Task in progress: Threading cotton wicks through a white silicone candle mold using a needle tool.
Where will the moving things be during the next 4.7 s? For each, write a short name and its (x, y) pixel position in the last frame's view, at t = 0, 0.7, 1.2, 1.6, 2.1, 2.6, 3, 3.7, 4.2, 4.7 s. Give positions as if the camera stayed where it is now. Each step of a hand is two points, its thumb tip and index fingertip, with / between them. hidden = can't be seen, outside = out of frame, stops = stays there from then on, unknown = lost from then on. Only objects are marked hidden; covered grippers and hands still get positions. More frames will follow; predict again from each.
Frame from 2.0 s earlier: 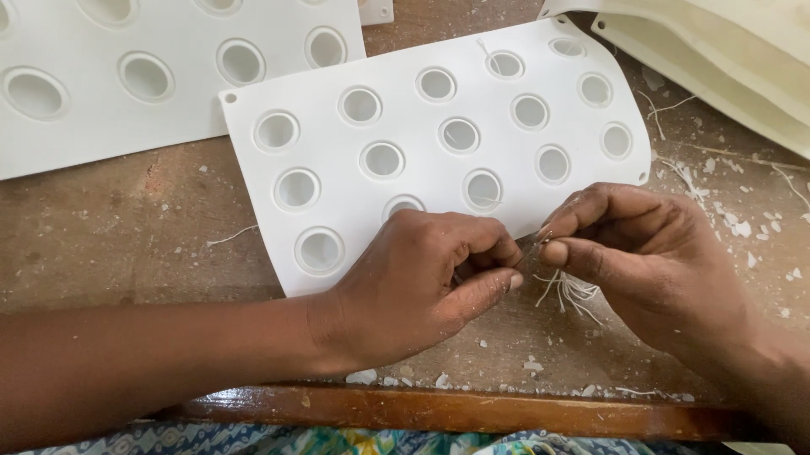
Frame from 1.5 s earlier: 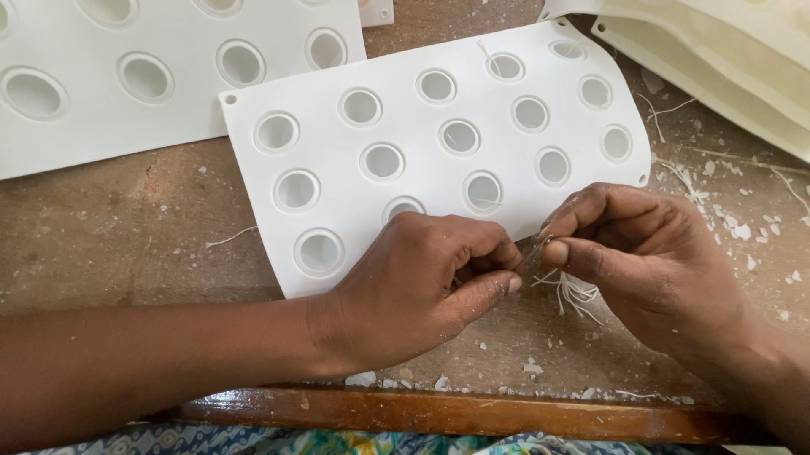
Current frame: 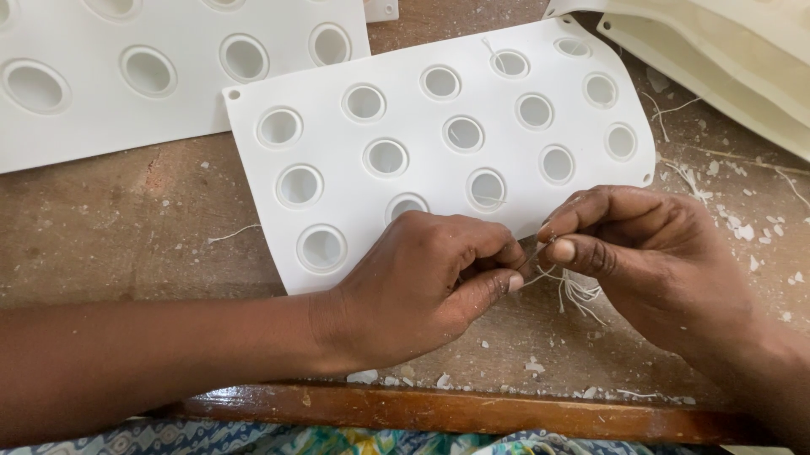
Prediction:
metal needle: (532, 254) (533, 253) (535, 252) (533, 224) (531, 237) (528, 215) (543, 222) (538, 233) (541, 245) (536, 248)
white cotton wick: (544, 270) (545, 268) (546, 271) (545, 268) (534, 277) (531, 260) (528, 269) (563, 259) (559, 275) (563, 274)
left hand: (515, 287)/(514, 280) (516, 287)/(514, 280) (514, 289)/(514, 282) (521, 268)/(518, 261) (528, 270)/(518, 261) (525, 252)/(518, 244) (523, 266)/(518, 254) (520, 268)/(512, 261) (519, 279)/(514, 270) (518, 280)/(513, 271)
right hand: (574, 252)/(554, 235) (577, 248)/(555, 233) (572, 246)/(557, 220) (574, 248)/(560, 215) (551, 275)/(544, 235) (556, 272)/(551, 233) (556, 270)/(532, 239) (582, 246)/(565, 235) (581, 239)/(566, 233) (574, 238)/(562, 234)

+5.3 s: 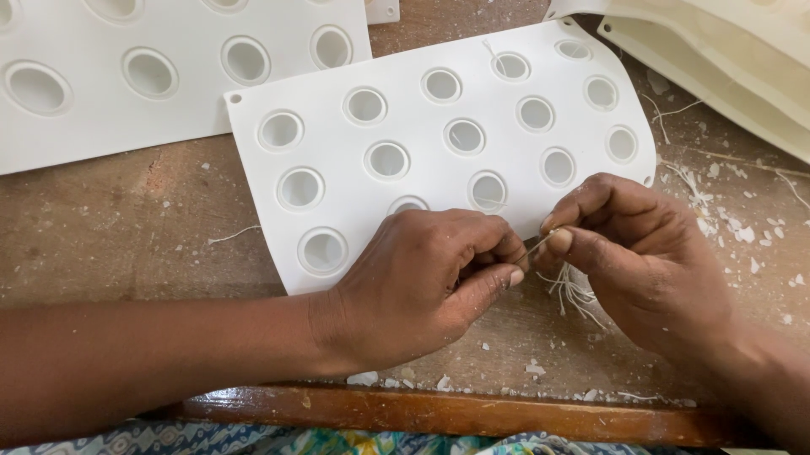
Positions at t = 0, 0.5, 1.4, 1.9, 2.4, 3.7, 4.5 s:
metal needle: (534, 248) (535, 248) (534, 248) (520, 213) (508, 199) (523, 211) (528, 221)
white cotton wick: (559, 274) (559, 275) (555, 274) (562, 259) (533, 260) (531, 309) (566, 259)
left hand: (516, 280)/(511, 271) (515, 280)/(512, 271) (516, 279)/(512, 270) (505, 254)/(527, 209) (521, 267)/(511, 257) (533, 278)/(519, 262) (472, 255)/(517, 248)
right hand: (569, 240)/(558, 236) (568, 242)/(558, 237) (571, 245)/(552, 239) (574, 233)/(552, 211) (556, 260)/(545, 218) (541, 277)/(518, 259) (573, 230)/(556, 220)

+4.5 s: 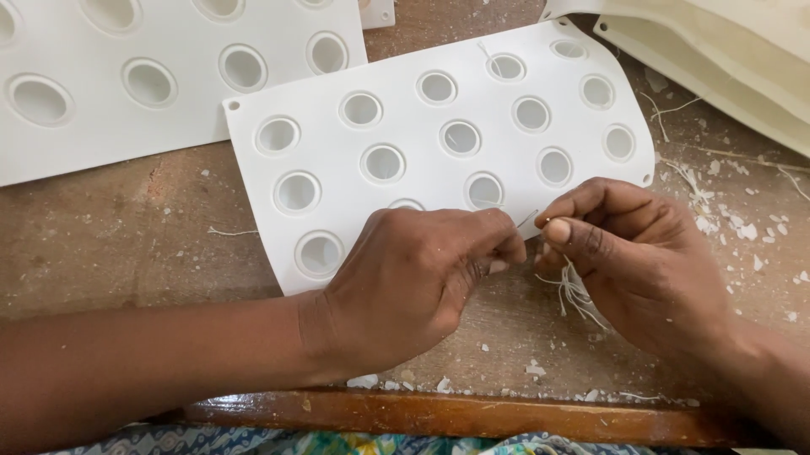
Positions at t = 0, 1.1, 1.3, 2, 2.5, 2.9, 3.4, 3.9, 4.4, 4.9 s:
metal needle: (523, 222) (521, 238) (522, 238) (523, 238) (522, 239) (523, 240) (524, 240) (519, 254) (527, 261) (536, 268)
white cotton wick: (563, 260) (534, 269) (535, 269) (535, 270) (535, 270) (536, 270) (537, 270) (533, 267) (526, 289) (597, 232)
left hand: (468, 258)/(513, 250) (461, 260)/(498, 255) (465, 259)/(497, 255) (465, 260)/(496, 256) (463, 262)/(495, 255) (463, 262)/(495, 256) (465, 265)/(497, 255) (500, 270)/(508, 231) (525, 275)/(511, 251) (471, 165)/(454, 119)
right hand: (569, 231)/(552, 221) (552, 235)/(531, 232) (553, 235)/(534, 232) (554, 236)/(535, 235) (552, 237)/(531, 234) (554, 236)/(536, 232) (553, 240)/(535, 236) (553, 248)/(532, 245) (532, 278)/(516, 265) (607, 247)/(600, 245)

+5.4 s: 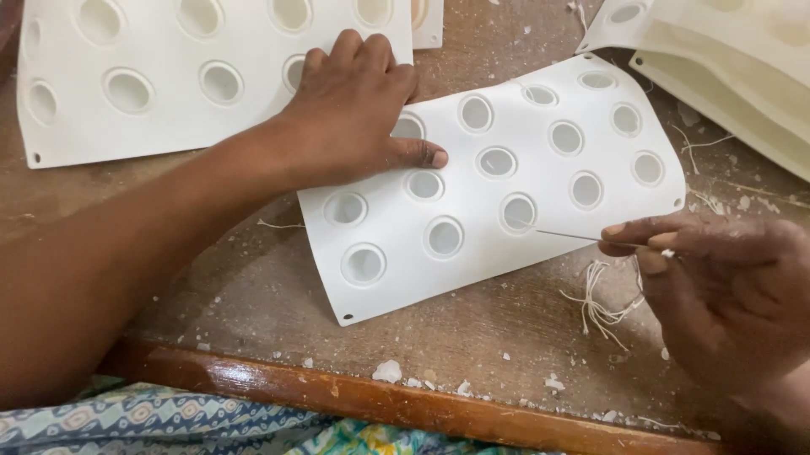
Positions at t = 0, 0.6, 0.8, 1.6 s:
metal needle: (582, 238) (582, 235) (523, 168) (452, 155)
white cotton wick: (663, 254) (665, 290) (589, 187) (488, 186)
white silicone candle mold: (485, 179) (495, 199) (496, 198) (490, 186)
left hand: (444, 170)/(417, 104) (421, 141)/(453, 71) (416, 135)/(459, 63) (408, 114)/(442, 53)
right hand: (658, 250)/(661, 232) (658, 276)/(678, 246) (622, 161)/(646, 153) (485, 166)/(498, 165)

